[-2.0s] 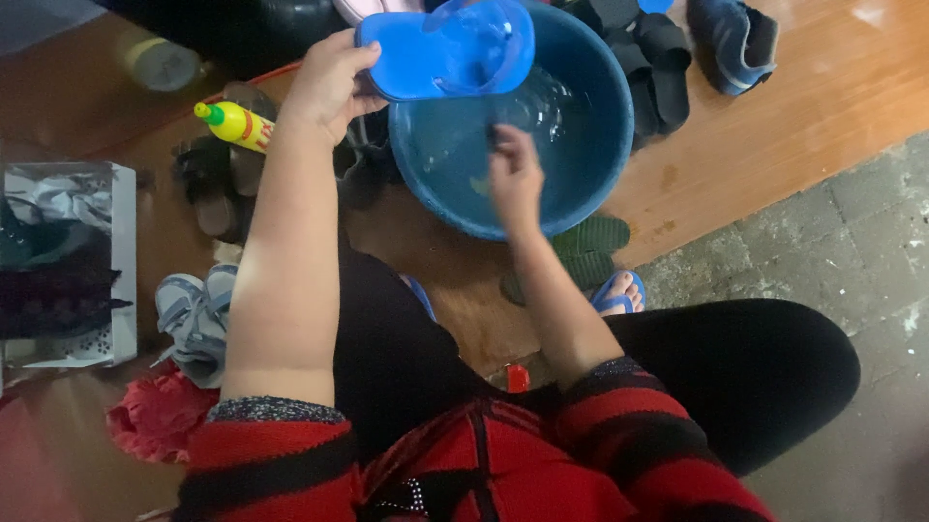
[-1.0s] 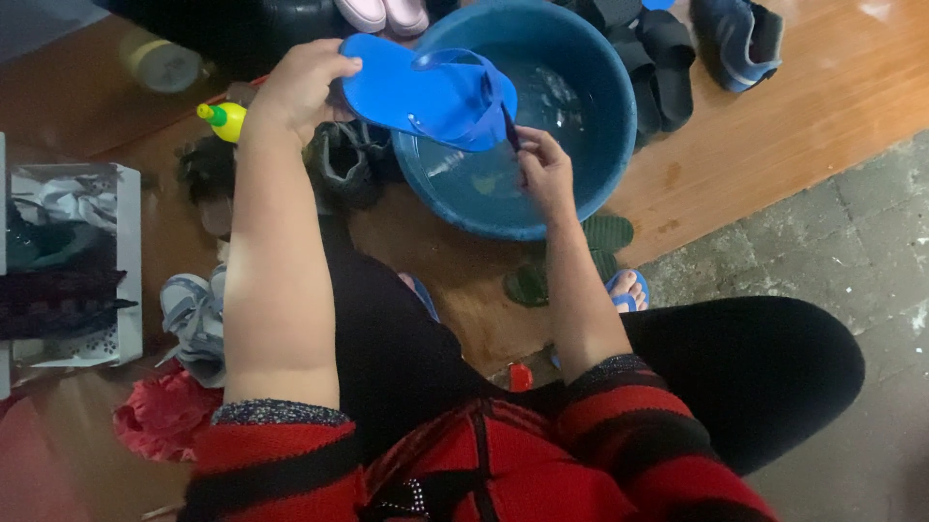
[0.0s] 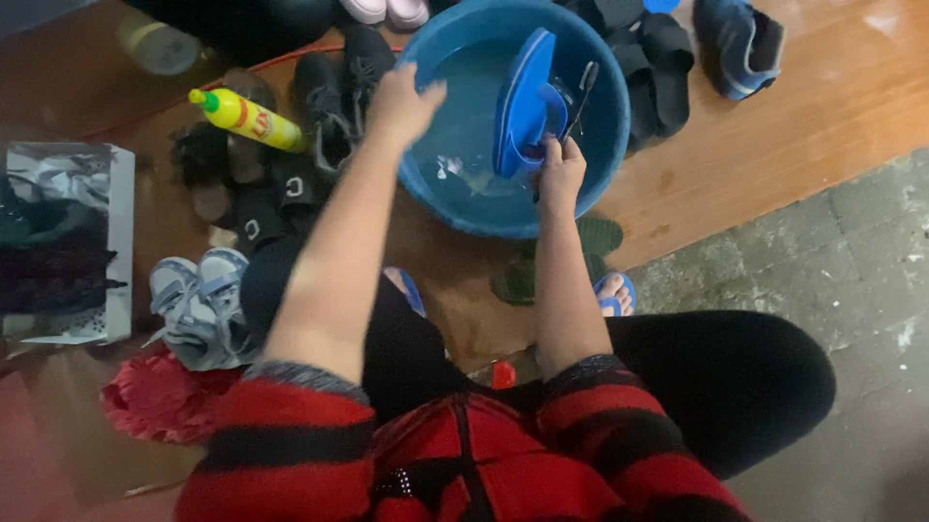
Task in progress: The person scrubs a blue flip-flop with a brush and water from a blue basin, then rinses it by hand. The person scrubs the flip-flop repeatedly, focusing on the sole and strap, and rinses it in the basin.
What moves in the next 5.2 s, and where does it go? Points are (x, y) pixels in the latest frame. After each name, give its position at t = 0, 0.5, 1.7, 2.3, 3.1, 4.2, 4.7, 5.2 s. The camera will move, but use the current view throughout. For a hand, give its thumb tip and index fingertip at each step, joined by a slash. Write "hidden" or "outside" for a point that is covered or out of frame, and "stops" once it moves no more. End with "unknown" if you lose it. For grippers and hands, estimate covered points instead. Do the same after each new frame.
blue flip-flop: (525, 101) (541, 147) (500, 78) (528, 85) (563, 136) (601, 126) (601, 110) (601, 112)
black toothbrush: (578, 106) (578, 132) (478, 127) (500, 100) (459, 134) (483, 129) (575, 85) (547, 100)
left hand: (444, 81)/(415, 62) (468, 202)/(467, 200) (487, 145)/(482, 145) (511, 119)/(491, 127) (449, 164)/(448, 146) (460, 147)/(464, 137) (534, 139)/(545, 95) (515, 144)/(519, 113)
right hand: (550, 135)/(543, 146) (553, 158)/(552, 160) (501, 158)/(534, 142) (542, 125)/(568, 116) (564, 156)/(563, 149) (596, 140)/(597, 143) (568, 135)/(570, 144) (587, 127)/(586, 128)

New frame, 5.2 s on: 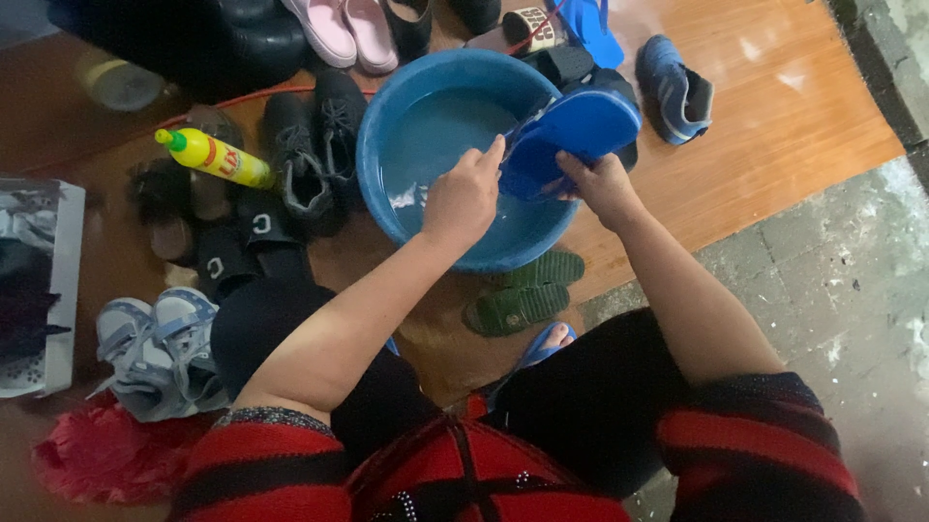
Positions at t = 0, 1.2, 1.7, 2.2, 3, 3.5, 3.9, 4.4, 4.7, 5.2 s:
blue flip-flop: (569, 141) (600, 121) (612, 115) (620, 109) (647, 99) (627, 106) (604, 117) (564, 137) (561, 138) (550, 145)
black toothbrush: (523, 129) (516, 122) (498, 118) (495, 120) (495, 140) (485, 133) (494, 118) (536, 123) (525, 119) (538, 120)
left hand: (494, 168)/(497, 140) (493, 163)/(496, 129) (478, 158)/(477, 130) (475, 159)/(476, 131) (479, 175)/(477, 154) (477, 167)/(471, 145) (476, 157)/(477, 130) (513, 170)/(516, 139) (503, 164)/(505, 132) (511, 169)/(514, 133)
right hand: (558, 153)/(556, 154) (590, 126)/(586, 129) (608, 118)/(598, 114) (618, 116)/(608, 108) (647, 109)/(634, 98) (628, 118)/(620, 92) (602, 120)/(591, 125) (547, 155)/(550, 159) (542, 151)/(544, 154) (537, 163)/(546, 174)

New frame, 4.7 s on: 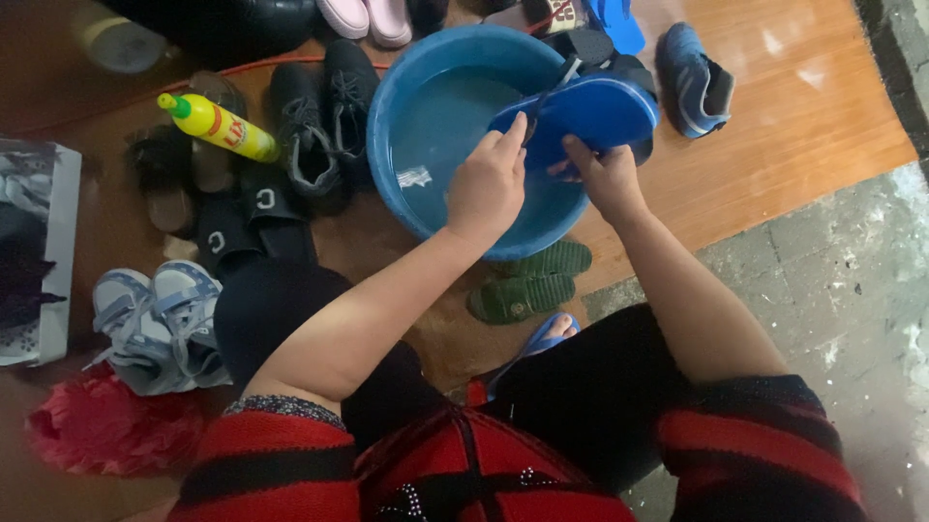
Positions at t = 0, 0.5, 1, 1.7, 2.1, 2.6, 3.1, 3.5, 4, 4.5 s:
blue flip-flop: (579, 123) (566, 130) (565, 128) (560, 134) (560, 133) (559, 131) (558, 131) (558, 130) stops
black toothbrush: (544, 101) (558, 103) (564, 112) (527, 99) (559, 112) (565, 120) (570, 127) (567, 123) (525, 101) (576, 125)
left hand: (519, 147)/(522, 114) (527, 153)/(533, 116) (516, 157)/(533, 119) (482, 141)/(501, 103) (508, 152)/(531, 117) (509, 163)/(536, 124) (517, 169)/(542, 134) (515, 166)/(539, 131) (485, 141)/(500, 106) (521, 169)/(545, 129)
right hand: (559, 136)/(560, 139) (552, 148)/(559, 161) (560, 146)/(568, 155) (567, 152)/(578, 158) (564, 148)/(574, 156) (567, 148)/(575, 156) (561, 151)/(570, 159) (564, 151)/(572, 160) (565, 144)/(574, 155) (556, 150)/(568, 162)

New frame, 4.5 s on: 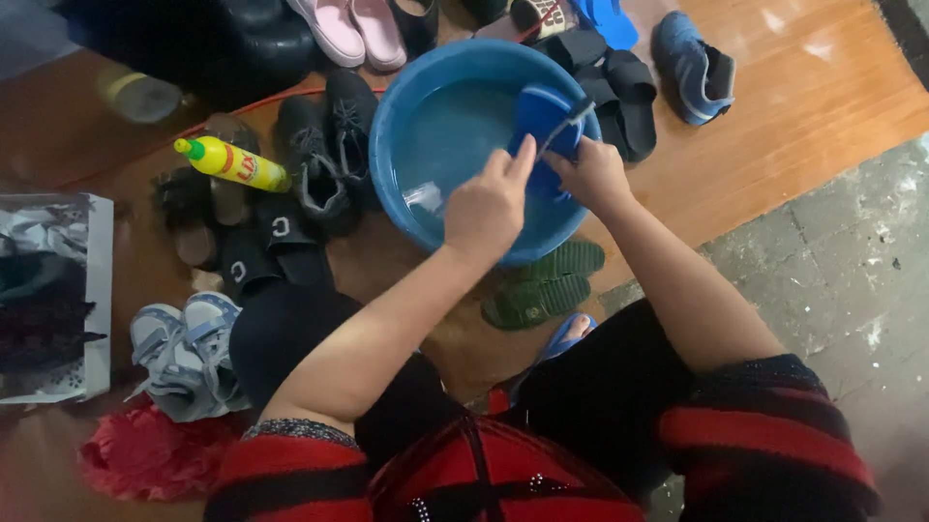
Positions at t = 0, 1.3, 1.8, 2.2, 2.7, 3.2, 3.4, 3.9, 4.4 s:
blue flip-flop: (547, 130) (541, 140) (545, 130) (540, 137) (496, 127) (492, 117) (512, 127) (524, 100) (532, 95)
black toothbrush: (560, 130) (542, 122) (493, 99) (528, 96) (480, 86) (468, 87) (498, 99) (545, 122) (498, 126)
left hand: (511, 178)/(530, 138) (497, 164)/(519, 133) (461, 148)/(468, 114) (502, 151)/(499, 113) (520, 151)/(478, 134) (479, 142)/(475, 135) (488, 149)/(489, 142) (511, 160)/(508, 143) (476, 153)/(472, 166)
right hand: (547, 156)/(561, 166) (551, 156)/(559, 162) (554, 145)/(562, 151) (541, 153)/(550, 162) (512, 165)/(508, 141) (508, 164)/(526, 113) (532, 157)/(553, 69) (569, 130)/(587, 117) (571, 126)/(571, 112)

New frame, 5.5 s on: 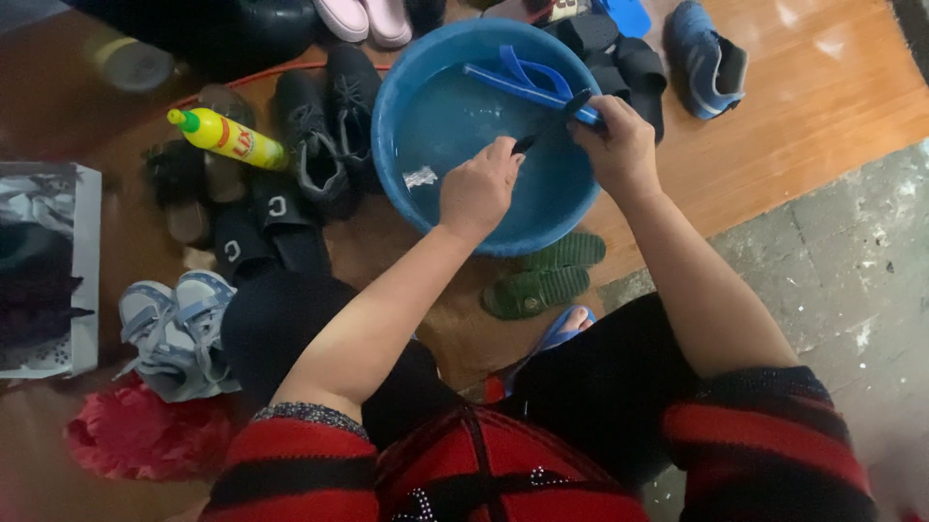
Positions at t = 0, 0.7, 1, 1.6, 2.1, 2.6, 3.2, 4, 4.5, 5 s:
blue flip-flop: (533, 90) (522, 90) (524, 105) (549, 88) (562, 92) (602, 87) (586, 117) (575, 112) stops
black toothbrush: (550, 123) (532, 114) (471, 104) (473, 100) (455, 87) (452, 163) (471, 122) (565, 114) (524, 113) (519, 112)
left hand: (520, 157)/(510, 157) (504, 148)/(504, 149) (459, 135)/(456, 142) (464, 135)/(463, 135) (448, 125)/(451, 134) (434, 176)/(431, 172) (454, 136)/(459, 148) (542, 143)/(539, 125) (513, 138)/(509, 128) (503, 142)/(502, 131)
right hand: (576, 124)/(579, 114) (576, 125)/(577, 114) (582, 130)/(580, 122) (610, 123)/(615, 107) (628, 123)/(630, 107) (654, 127)/(660, 107) (635, 127)/(640, 121) (611, 123)/(616, 119) (611, 129)/(616, 126) (617, 125)/(620, 118)

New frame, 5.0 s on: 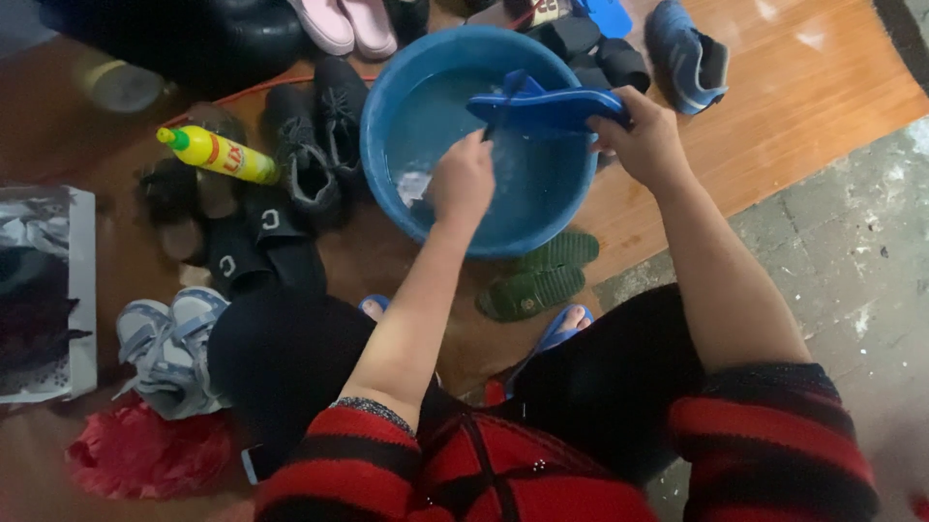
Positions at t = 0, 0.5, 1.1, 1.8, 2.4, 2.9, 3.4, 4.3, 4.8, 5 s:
blue flip-flop: (549, 110) (555, 112) (555, 107) (558, 103) (568, 108) (572, 94) (575, 97) (558, 109) (560, 120) (553, 113)
black toothbrush: (498, 112) (480, 124) (480, 124) (450, 167) (467, 207) (452, 127) (498, 144) (478, 126) (474, 135) (520, 130)
left hand: (484, 142)/(483, 131) (469, 149)/(468, 139) (471, 152)/(474, 149) (439, 187)/(438, 187) (449, 198)/(444, 212) (450, 142)/(450, 132) (491, 153)/(488, 149) (472, 152)/(472, 151) (463, 160)/(464, 160) (507, 160)/(507, 154)
right hand: (594, 119)/(596, 113) (598, 123)/(601, 117) (609, 116)/(615, 110) (599, 128)/(606, 106) (607, 127)/(609, 106) (621, 119)/(622, 106) (623, 120)/(623, 107) (608, 127)/(611, 113) stops

